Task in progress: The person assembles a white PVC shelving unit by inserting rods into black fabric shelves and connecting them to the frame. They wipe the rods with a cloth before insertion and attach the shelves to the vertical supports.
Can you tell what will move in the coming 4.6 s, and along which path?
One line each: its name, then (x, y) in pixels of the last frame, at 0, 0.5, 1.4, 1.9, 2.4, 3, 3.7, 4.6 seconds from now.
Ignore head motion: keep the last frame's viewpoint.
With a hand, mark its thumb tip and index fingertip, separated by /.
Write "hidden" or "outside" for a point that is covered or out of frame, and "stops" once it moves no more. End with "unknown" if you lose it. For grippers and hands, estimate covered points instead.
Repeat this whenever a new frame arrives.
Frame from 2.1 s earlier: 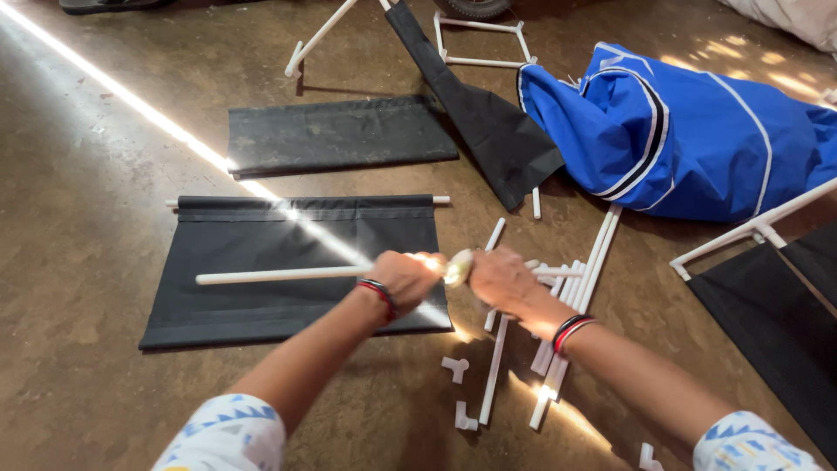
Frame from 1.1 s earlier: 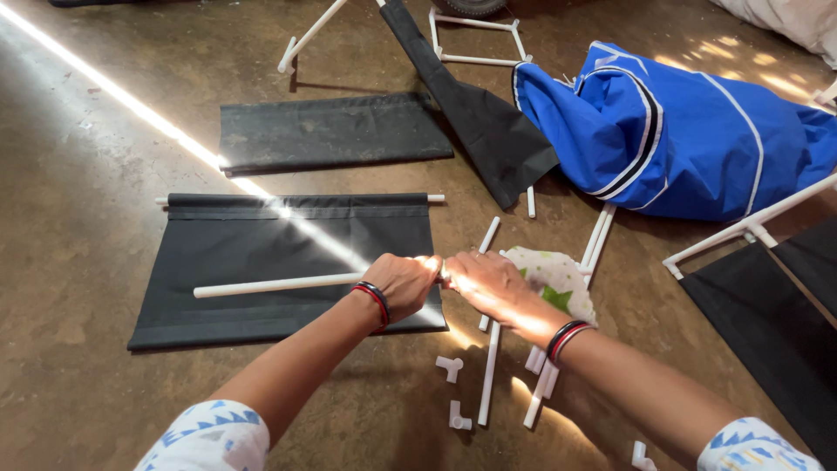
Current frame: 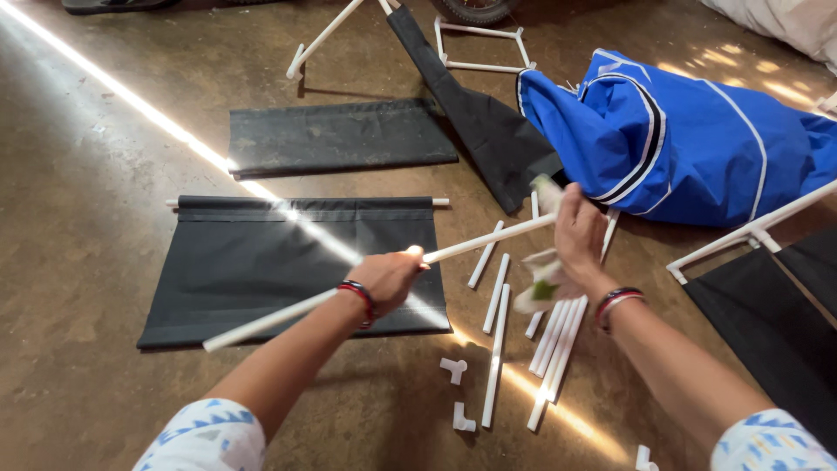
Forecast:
long white PVC rod: (390, 270) (492, 260) (503, 238) (362, 198) (314, 251) (469, 278) (523, 273) (537, 297)
white cloth with green stars: (547, 262) (443, 312) (461, 259) (481, 300) (537, 272) (567, 275) (552, 275) (568, 293)
black fabric shelf panel: (299, 270) (299, 270) (299, 270) (299, 270) (299, 270) (299, 270) (278, 240) (275, 252)
left hand: (420, 268)/(415, 268) (467, 284)/(468, 267) (444, 293)/(439, 280) (433, 241)/(439, 222) (396, 259)/(390, 258) (411, 348)/(431, 307) (366, 303)/(358, 269) (386, 298)/(389, 279)
right hand: (570, 188)/(563, 208) (498, 246)/(485, 257) (496, 233)/(479, 243) (458, 275)/(461, 275) (520, 282)/(529, 247) (515, 280)/(515, 285) (537, 277)/(551, 279) (483, 298)/(467, 287)

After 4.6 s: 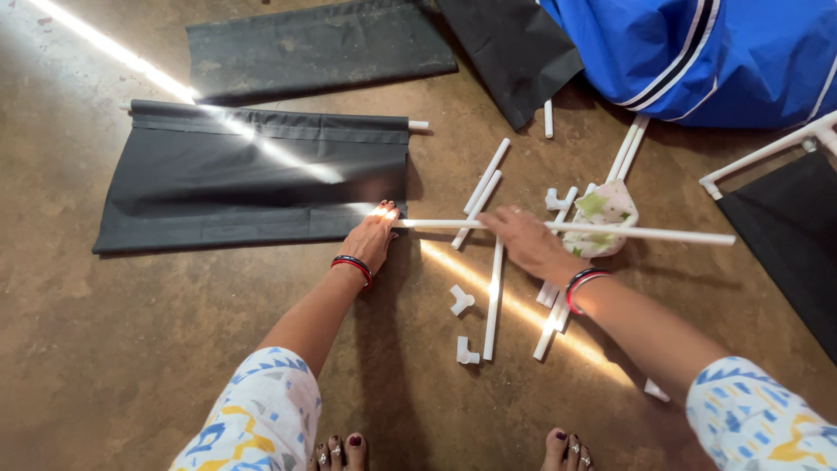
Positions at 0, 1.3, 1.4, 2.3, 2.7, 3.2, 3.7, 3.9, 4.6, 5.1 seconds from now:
long white PVC rod: (562, 228) (538, 224) (532, 227) (435, 230) (382, 234) (297, 238) (264, 230) (264, 213) (238, 18) outside
black fabric shelf panel: (259, 181) (263, 182) (267, 186) (284, 188) (272, 189) (282, 185) (266, 176) (279, 168) (251, 95) (457, 15)
left hand: (393, 231)/(395, 210) (397, 237)/(403, 228) (405, 239)/(408, 236) (424, 244)/(431, 235) (420, 242)/(424, 235) (429, 240)/(433, 233) (402, 231)/(408, 216) (339, 214)/(346, 195) (356, 14)/outside outside
right hand: (499, 229)/(481, 218) (456, 237)/(454, 233) (438, 241)/(444, 237) (461, 234)/(454, 223) (511, 234)/(511, 222) (461, 229)/(462, 229) (437, 226)/(424, 217) (459, 214)/(439, 204) (567, 34)/outside outside

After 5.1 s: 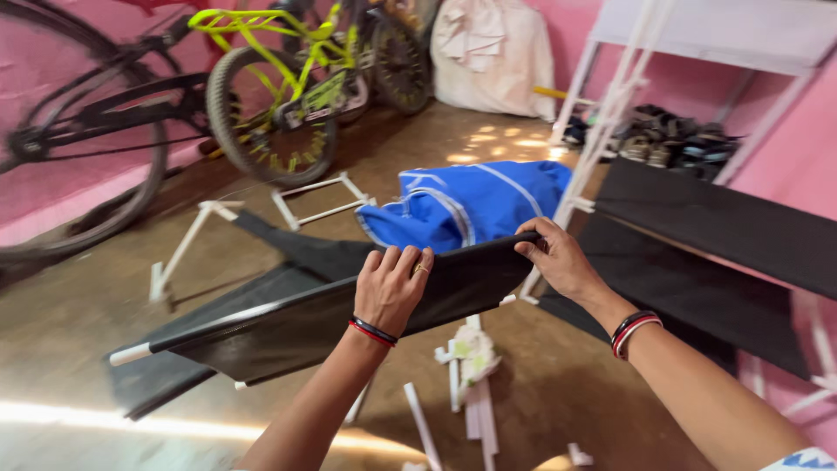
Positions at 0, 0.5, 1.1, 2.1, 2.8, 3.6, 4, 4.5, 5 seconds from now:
long white PVC rod: (333, 293) (590, 210) hidden hidden hidden hidden hidden hidden hidden
black fabric shelf panel: (360, 321) (609, 282) (728, 233) (754, 210) (752, 225) (764, 226) (753, 227) (745, 222) (731, 206)
left hand: (419, 271)/(427, 247) (563, 213)/(551, 192) (665, 123)/(629, 98) (688, 116)/(667, 101) (641, 122)/(637, 105) (621, 125)/(624, 111) (626, 122)/(626, 109) (625, 122)/(625, 106) (701, 139)/(715, 120)
right hand: (514, 245)/(519, 239) (763, 212)/(762, 204) outside outside (709, 135)/(702, 121) (705, 134)/(696, 123) (704, 137)/(693, 126) (694, 141)/(684, 126) (823, 170)/(817, 156)

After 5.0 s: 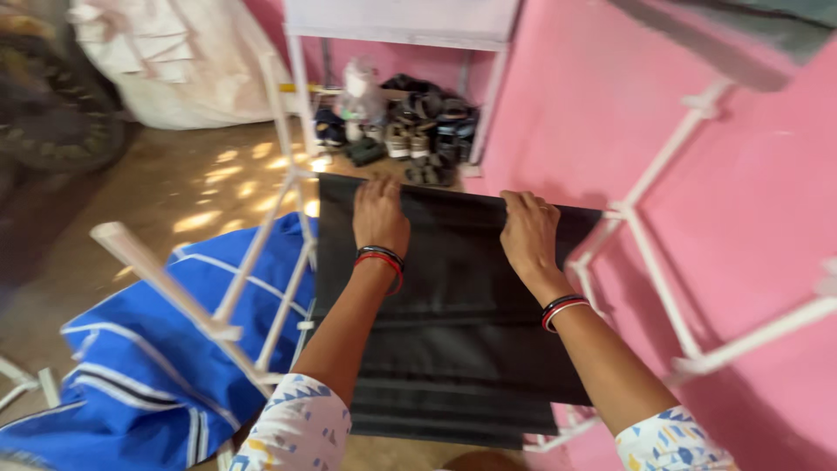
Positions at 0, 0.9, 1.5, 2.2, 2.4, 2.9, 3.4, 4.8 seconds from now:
black fabric shelf panel: (451, 259) (433, 271) (430, 271) (432, 273) (443, 268) (452, 253) (452, 253) (463, 269)
left hand: (387, 205)/(395, 176) (611, 215)/(619, 208) (605, 209)/(622, 203) (624, 221)/(625, 200) (607, 255)/(618, 234) (616, 402)/(625, 385) (620, 394)/(621, 394) (421, 320)/(426, 310)
right hand: (514, 213)/(505, 196) (650, 224)/(653, 197) (655, 222)/(658, 198) (650, 226)/(656, 200) (658, 233)/(673, 205) (693, 412)/(692, 401) (656, 401)/(655, 395) (441, 322)/(434, 305)

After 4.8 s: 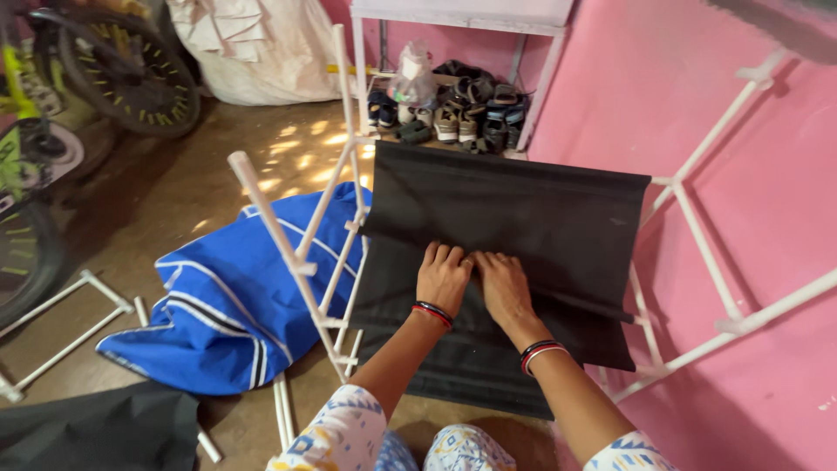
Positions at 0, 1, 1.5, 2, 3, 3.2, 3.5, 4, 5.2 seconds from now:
left hand: (462, 267)/(467, 258) (305, 248)/(324, 232) (309, 249)/(328, 233) (309, 248)/(332, 234) (314, 245)/(331, 236) (309, 246)/(325, 239) (316, 242)/(329, 245) (332, 250)/(290, 226) (523, 249)/(540, 209)
right hand: (479, 273)/(474, 257) (468, 279)/(460, 259) (472, 276)/(463, 257) (471, 275)/(462, 258) (470, 271)/(458, 253) (471, 272)/(456, 252) (458, 275)/(455, 254) (445, 271)/(457, 256) (524, 276)/(526, 263)

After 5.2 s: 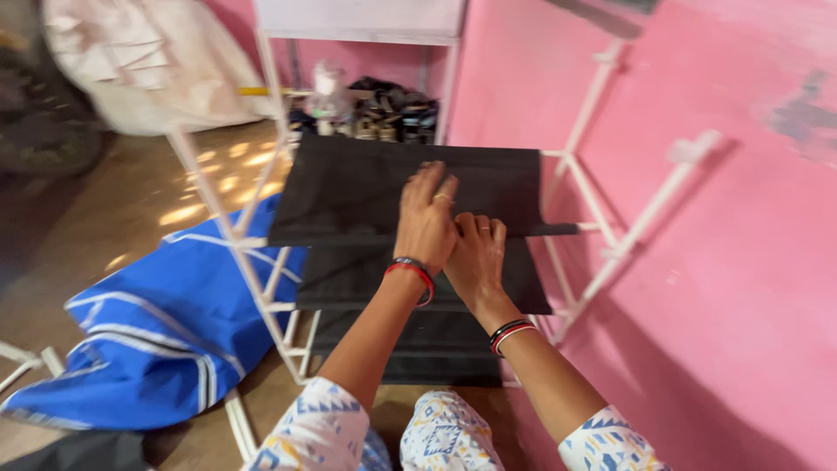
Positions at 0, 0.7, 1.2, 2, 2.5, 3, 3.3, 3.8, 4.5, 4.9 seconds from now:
left hand: (444, 212)/(452, 174) (581, 235)/(613, 223) (591, 248)/(619, 242) (589, 253)/(609, 250) (593, 253)/(613, 252) (596, 254)/(613, 251) (598, 255)/(611, 252) (600, 260)/(611, 252) (315, 211)/(236, 220) (292, 216)/(226, 219)
right hand: (450, 237)/(450, 226) (640, 258)/(668, 237) (646, 233)/(643, 232) (638, 234)/(639, 233) (637, 238)/(643, 229) (637, 239)/(643, 232) (638, 243)/(641, 234) (623, 258)/(641, 233) (592, 235)/(660, 244) (586, 232)/(648, 239)

